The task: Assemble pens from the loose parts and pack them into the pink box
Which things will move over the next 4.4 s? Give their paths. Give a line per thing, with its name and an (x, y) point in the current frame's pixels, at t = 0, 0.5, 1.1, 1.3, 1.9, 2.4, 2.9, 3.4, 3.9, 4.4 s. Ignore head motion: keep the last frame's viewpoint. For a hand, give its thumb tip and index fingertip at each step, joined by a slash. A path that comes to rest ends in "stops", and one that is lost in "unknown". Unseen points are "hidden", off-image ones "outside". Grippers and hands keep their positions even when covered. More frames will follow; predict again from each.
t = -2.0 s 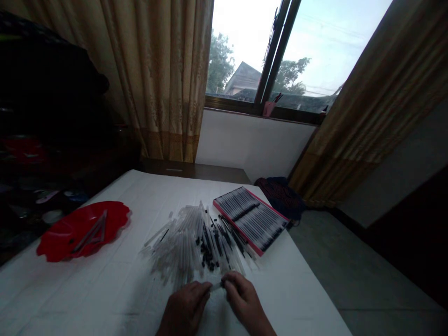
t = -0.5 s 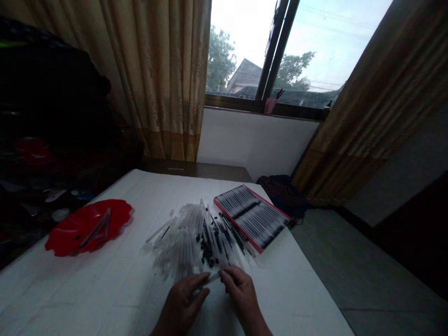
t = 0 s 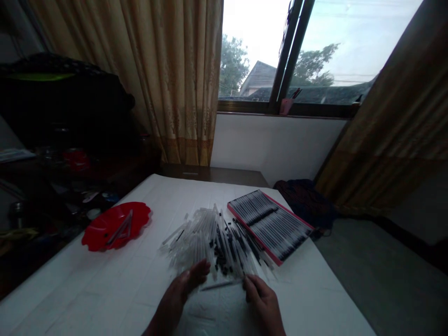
clear plastic pen: (223, 285) (225, 277) (228, 279) (229, 276) (238, 276) (235, 262) (224, 270) (202, 272) (196, 274) (203, 284)
left hand: (187, 271)/(203, 264) (202, 280)/(207, 270) (215, 285)/(217, 279) (216, 285)/(218, 279) (202, 278)/(203, 261) (164, 253)/(168, 248) (169, 258)/(170, 251) (170, 260)/(172, 250) (172, 272)/(177, 266) (189, 284)/(192, 281)
right hand: (245, 279)/(240, 282) (249, 274)/(242, 278) (249, 272)/(246, 287) (249, 273)/(241, 269) (263, 268)/(253, 269) (255, 273)/(252, 273) (241, 281)/(234, 276) (225, 280)/(218, 274) (221, 282)/(214, 277) (220, 287)/(211, 284)

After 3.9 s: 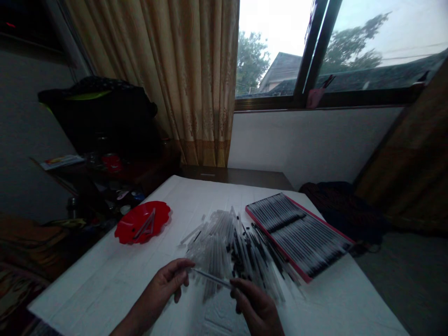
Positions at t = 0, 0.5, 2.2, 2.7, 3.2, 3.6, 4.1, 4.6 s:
clear plastic pen: (212, 277) (219, 288) hidden hidden hidden hidden hidden hidden
clear plastic pen: hidden hidden hidden hidden hidden hidden (248, 256) (239, 280)
left hand: (188, 272)/(193, 266) (205, 286)/(208, 283) unknown
right hand: (237, 291)/(230, 283) (236, 295)/(227, 290) (337, 232)/(333, 230) (329, 233)/(327, 235) (286, 238)/(279, 233) (234, 253)/(237, 249) (256, 269)/(253, 267) (252, 295)/(249, 290)

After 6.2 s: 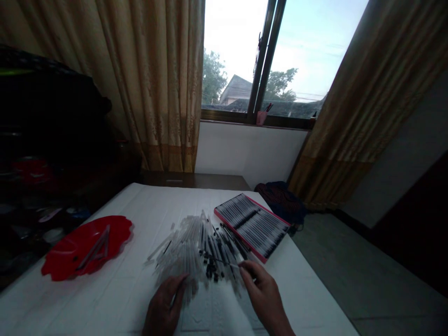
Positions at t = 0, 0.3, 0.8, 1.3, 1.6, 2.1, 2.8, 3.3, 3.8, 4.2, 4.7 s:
clear plastic pen: (182, 283) (188, 278) (191, 280) (203, 294) (194, 283) (196, 284) (201, 289) (202, 293) (202, 292) (204, 294) (208, 301)
black ink refill: (230, 264) (226, 274) (228, 276) hidden hidden hidden hidden hidden hidden hidden hidden
left hand: (183, 290)/(187, 277) (183, 291)/(186, 277) (183, 293)/(188, 279) (192, 300)/(199, 292) (187, 297)/(190, 286) (189, 298)/(193, 286) (191, 300)/(197, 288) (193, 300)/(198, 290) (192, 301)/(198, 291) (193, 302)/(200, 292) (195, 306)/(202, 296)
right hand: (242, 268)/(237, 268) (245, 277)/(241, 278) (248, 277)/(244, 279) (226, 292)/(217, 279) (230, 276)/(224, 281) (233, 281)/(225, 281) (226, 286)/(225, 288) (216, 287)/(214, 286) (216, 291)/(213, 285) (214, 292)/(211, 294) (220, 290)/(218, 310)

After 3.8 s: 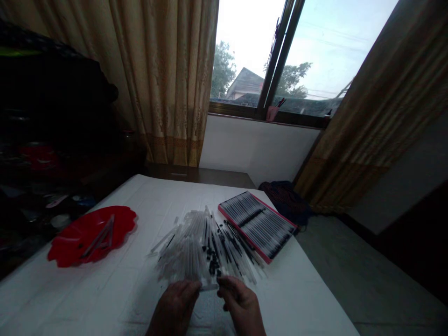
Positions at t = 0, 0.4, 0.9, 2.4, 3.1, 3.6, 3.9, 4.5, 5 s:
clear plastic pen: (205, 288) (207, 291) (211, 298) (209, 293) (210, 294) (201, 284) (220, 270) (195, 286) (190, 289)
left hand: (195, 297)/(201, 287) (196, 298)/(203, 288) (199, 302)/(205, 293) (199, 301)/(204, 292) (198, 300)/(203, 291) (184, 286)/(188, 275) (150, 257)/(156, 254) (170, 267)/(172, 260) (176, 272)/(177, 268)
right hand: (220, 289)/(217, 282) (218, 290)/(214, 291) (223, 287)/(220, 306) (224, 289)/(222, 299) (222, 293)/(221, 301) (216, 292)/(209, 292) (229, 283)/(222, 273) (204, 298)/(194, 289) (201, 304)/(194, 300)

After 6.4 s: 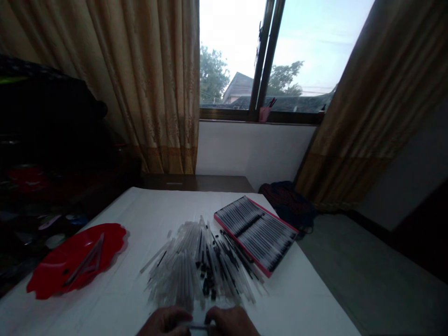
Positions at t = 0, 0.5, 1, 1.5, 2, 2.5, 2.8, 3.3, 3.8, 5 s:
clear plastic pen: (198, 327) (267, 250) hidden hidden hidden hidden hidden hidden hidden hidden
clear plastic pen: hidden hidden hidden hidden hidden (219, 279) (229, 304) (238, 296) (245, 300) (232, 296)
right hand: (212, 332)/(207, 327) (263, 248)/(258, 248) (254, 249)/(251, 252) (218, 275)/(216, 276) (203, 285)/(203, 283) (215, 288)/(214, 295) (225, 308)/(225, 302) (233, 309)/(230, 315) (235, 307)/(233, 304) (241, 302)/(238, 297)

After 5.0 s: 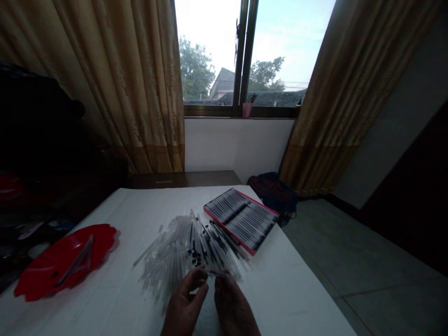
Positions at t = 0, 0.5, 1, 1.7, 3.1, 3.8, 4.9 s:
clear plastic pen: (218, 273) (225, 273) (232, 273) (219, 277) stops
left hand: (207, 284)/(203, 272) (191, 281)/(198, 276) (200, 277)/(203, 274) (190, 282)/(190, 277) (192, 289)/(193, 283) (203, 282)/(205, 283) (198, 283)/(201, 279)

